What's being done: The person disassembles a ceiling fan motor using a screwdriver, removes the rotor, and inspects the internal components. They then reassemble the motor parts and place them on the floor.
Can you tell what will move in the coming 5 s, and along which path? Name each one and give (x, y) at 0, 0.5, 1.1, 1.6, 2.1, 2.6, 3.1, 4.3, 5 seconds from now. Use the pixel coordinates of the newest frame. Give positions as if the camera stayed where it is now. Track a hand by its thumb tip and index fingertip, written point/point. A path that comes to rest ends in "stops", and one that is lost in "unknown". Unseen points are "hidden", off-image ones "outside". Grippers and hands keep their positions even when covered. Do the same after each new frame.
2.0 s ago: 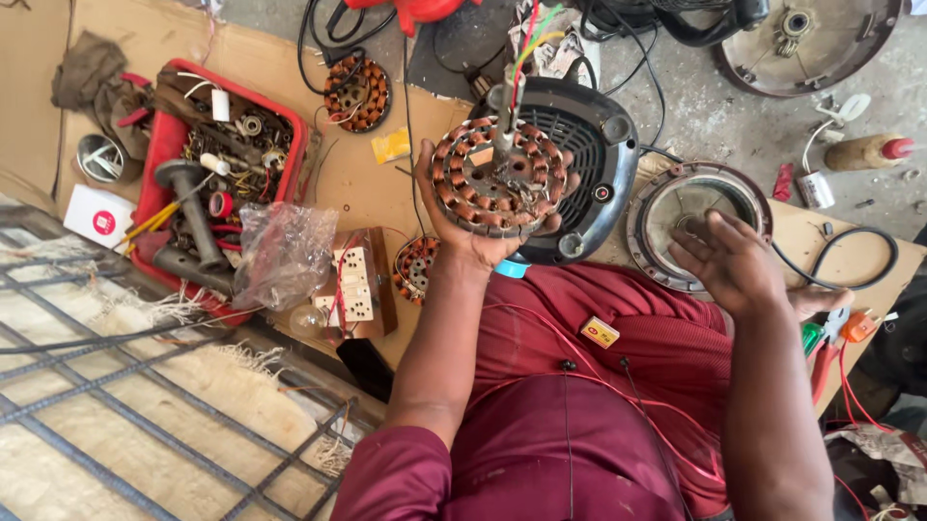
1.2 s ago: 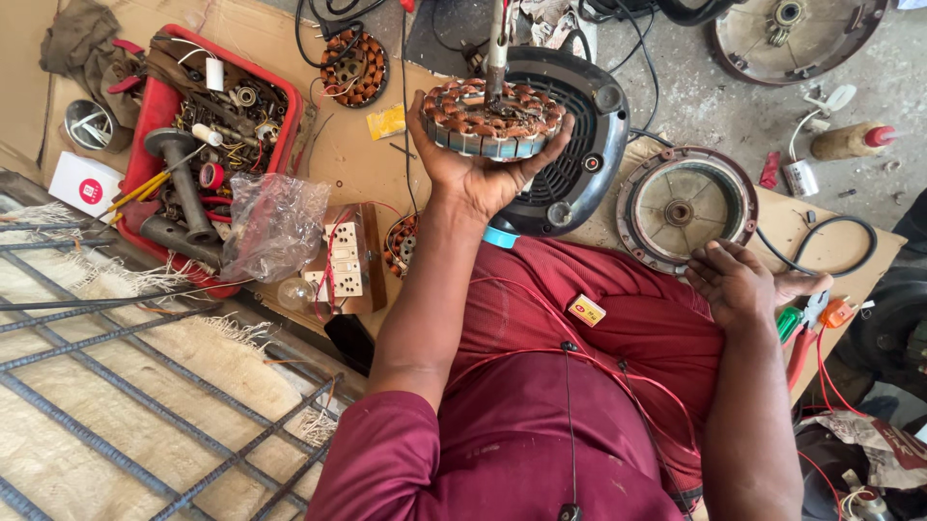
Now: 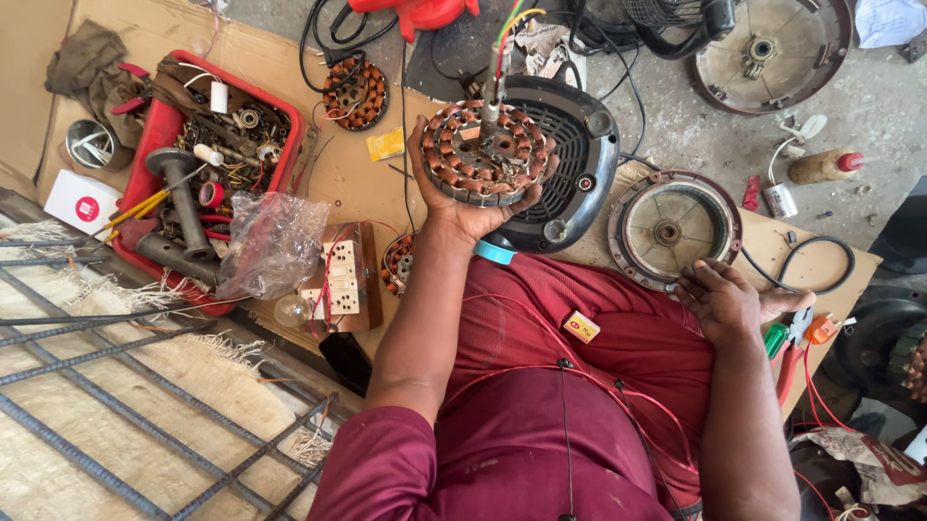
copper-wound fan stator with shaft and coloured wires: (485, 151) (490, 154) (499, 156) (497, 159) (466, 153) (482, 164) (495, 156) (491, 159) (505, 153)
left hand: (411, 120)/(517, 112) (416, 119)/(517, 109) (425, 122)/(502, 106) (427, 134)/(500, 118) (451, 131)/(505, 137) (418, 133)/(501, 124) (428, 124)/(522, 109) (427, 122)/(515, 112) (436, 119)/(530, 108)
right hand: (702, 265)/(699, 260) (702, 268)/(700, 261) (701, 270)/(703, 266) (785, 268)/(758, 300) outside (785, 290)/(784, 300) (645, 305)/(648, 312) (638, 276)/(650, 267) (646, 251)/(654, 255)

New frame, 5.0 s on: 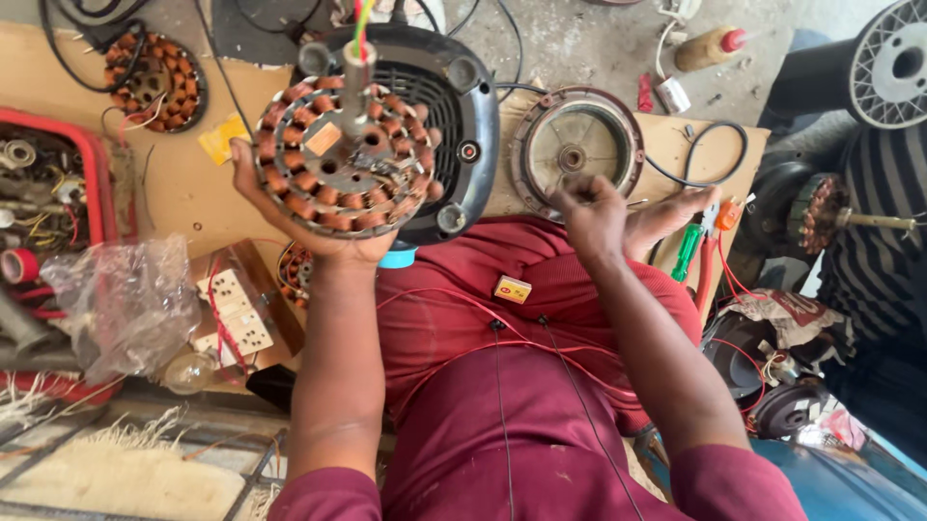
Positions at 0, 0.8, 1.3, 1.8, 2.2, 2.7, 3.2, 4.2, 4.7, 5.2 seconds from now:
copper-wound fan stator with shaft and coloured wires: (345, 155) (362, 163) (363, 175) (375, 183) (400, 163) (406, 177) (400, 176) (390, 183) stops
left hand: (228, 139)/(352, 86) (260, 167)/(318, 99) (261, 174)/(312, 108) (272, 181)/(344, 114) (315, 159)/(359, 111) (346, 179)/(388, 153) (333, 197)/(368, 130) (351, 203)/(361, 126) (351, 211)/(354, 124) (350, 206)/(363, 128)
right hand: (551, 183)/(560, 184) (388, 165)/(394, 140) (382, 183)/(391, 156) (586, 175)/(585, 180) (633, 191)/(629, 202) (626, 192)/(633, 203) (622, 184)/(627, 194) (619, 172)/(621, 175) (619, 175)/(624, 179) (616, 184)/(625, 178)

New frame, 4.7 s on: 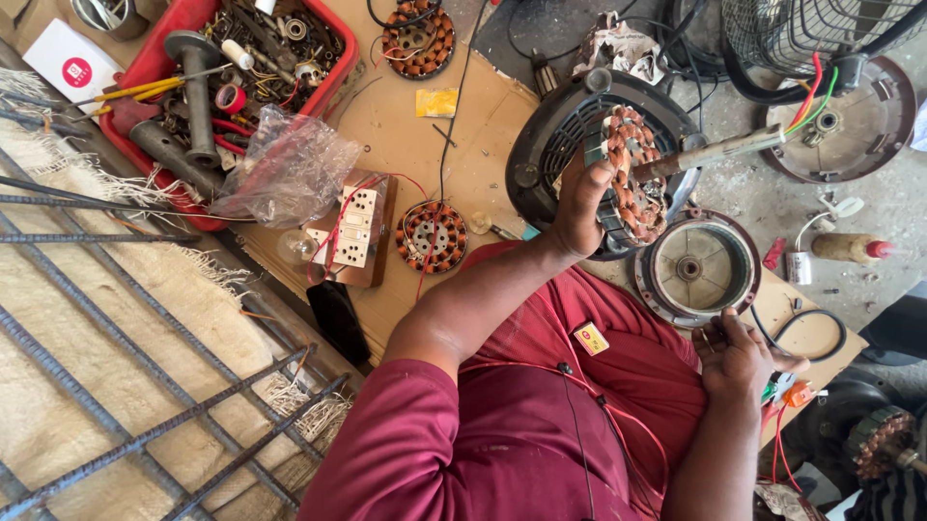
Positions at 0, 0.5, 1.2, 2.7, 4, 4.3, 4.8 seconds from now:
copper-wound fan stator with shaft and coloured wires: (629, 174) (633, 174) (645, 189) (728, 263) (734, 272) stops
left hand: (603, 169)/(632, 125) (603, 166)/(635, 131) (605, 190)/(644, 164) (715, 228)/(721, 239) (722, 245)/(727, 247) (709, 254)/(732, 237) (703, 259)/(731, 228)
right hand: (730, 315)/(732, 321) (722, 321)/(734, 321) (648, 279)/(692, 239) (797, 305)/(760, 285) (787, 316)/(767, 289) (782, 323)/(771, 294) (773, 330)/(773, 300)

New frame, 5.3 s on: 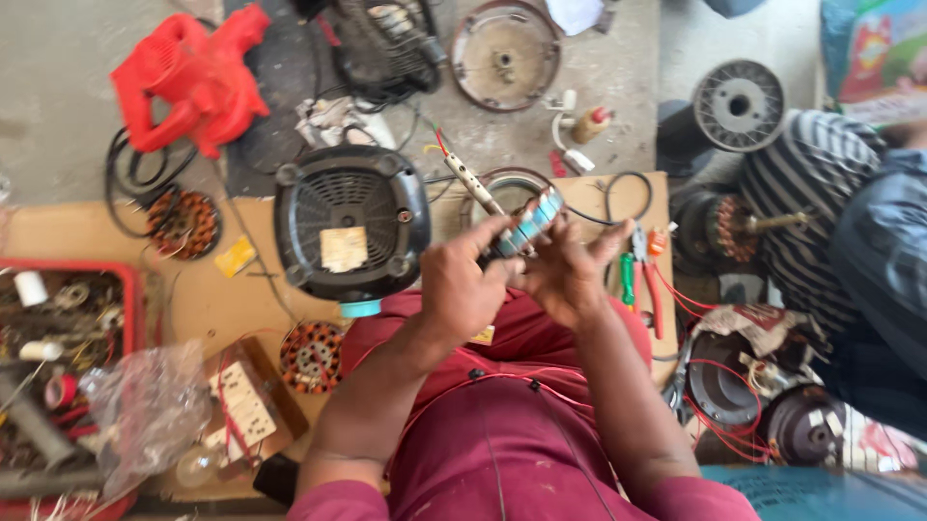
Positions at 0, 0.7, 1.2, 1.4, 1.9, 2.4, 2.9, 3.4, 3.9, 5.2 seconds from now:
copper-wound fan stator with shaft and coloured wires: (524, 227) (595, 221) (603, 227) (604, 232) (596, 235) (589, 236) (612, 233) (602, 239) (584, 248) (587, 251)
left hand: (517, 262)/(508, 216) (578, 276)/(576, 247) (593, 274)/(593, 233) (593, 250)/(590, 218) (586, 242)/(582, 224) (576, 238)/(572, 230) (606, 235)/(608, 212) (580, 242)/(574, 236) (556, 245)/(561, 237) (575, 249)/(570, 245)
right hand: (575, 237)/(558, 199) (668, 211)/(587, 183) (652, 199)/(601, 181) (649, 199)/(607, 183) (645, 204)/(601, 188) (647, 205)/(589, 189) (693, 197)/(617, 180) (676, 211)/(606, 194) (676, 224)/(607, 203) (645, 228)/(577, 208)

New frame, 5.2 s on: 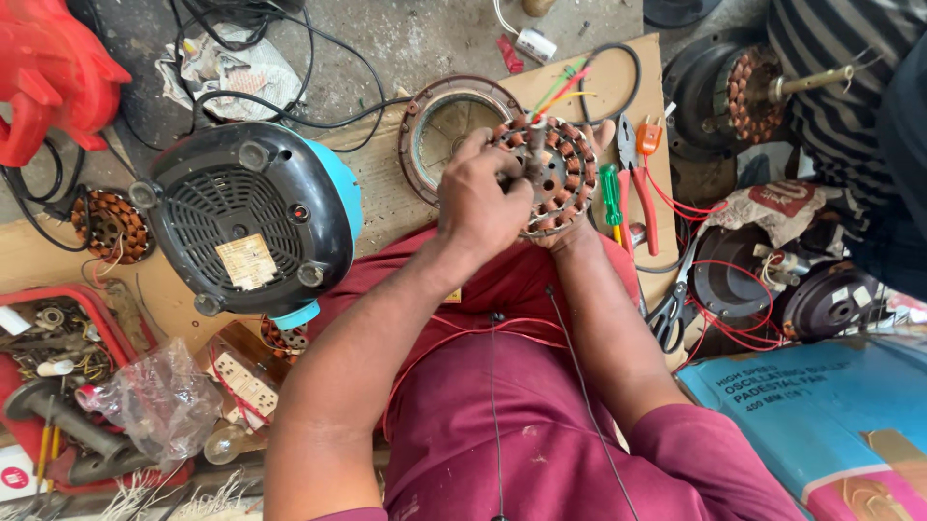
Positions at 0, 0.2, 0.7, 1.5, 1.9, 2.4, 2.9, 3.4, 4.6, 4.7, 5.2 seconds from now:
copper-wound fan stator with shaft and coloured wires: (539, 175) (538, 172) (540, 170) (517, 172) (512, 171) (507, 167) (512, 158) (477, 128) (537, 150) (571, 150) (584, 124)
left hand: (521, 180)/(515, 174) (507, 178)/(510, 163) (500, 169)/(511, 146) (477, 66)/(482, 55) (450, 68)/(463, 79) (426, 79)/(439, 77) (476, 122)/(453, 91) (452, 143)/(449, 108) (470, 186)/(471, 158) (450, 187)/(445, 159) (477, 187)/(472, 163)
right hand: (615, 126)/(521, 119) (618, 124)/(522, 116) (622, 127)/(526, 123) (594, 123)/(498, 119) (592, 135)/(499, 119) (588, 142)/(514, 114) (576, 136)/(513, 117) (520, 148)/(502, 135) (610, 150)/(569, 103) (639, 152)/(560, 109) (660, 124)/(564, 89)

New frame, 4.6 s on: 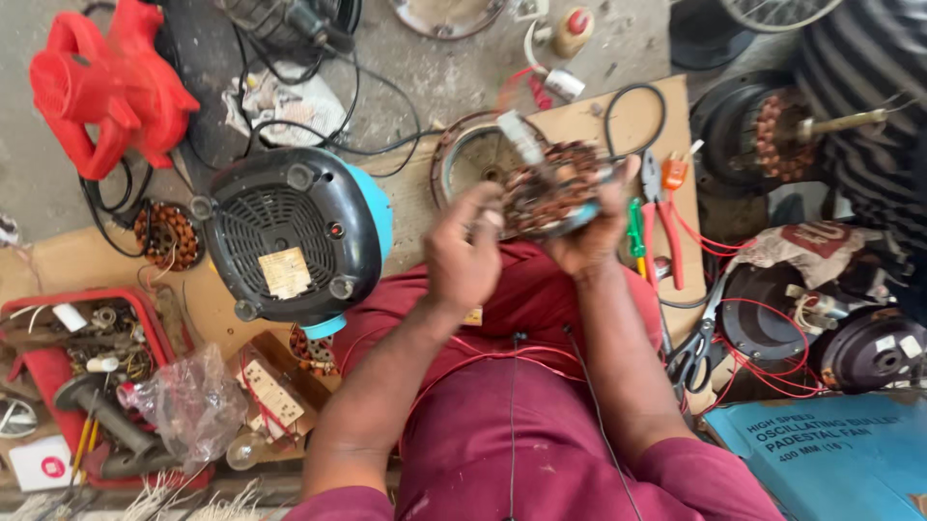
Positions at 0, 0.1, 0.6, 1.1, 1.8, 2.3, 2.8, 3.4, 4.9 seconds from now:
copper-wound fan stator with shaft and coloured wires: (552, 190) (583, 191) (597, 171) (603, 162) (571, 159) (561, 164) (639, 104) outside outside
round fan motor cover with maroon rim: (448, 7) (448, 7) (448, 7) (448, 7) outside outside outside stops
left hand: (488, 219)/(490, 194) (470, 219)/(467, 193) (498, 220)/(495, 198) (489, 148)/(489, 128) (464, 34)/outside (460, 12)/outside (444, 146)/(439, 96) (418, 245)/(332, 199) (406, 239)/(389, 203)
right hand: (619, 193)/(585, 148) (646, 196)/(574, 154) (669, 171)/(580, 136) (677, 149)/(585, 121) (642, 125)/(552, 124) (628, 132)/(542, 129) (699, 88)/(650, 66) outside (563, 120)/(577, 94)

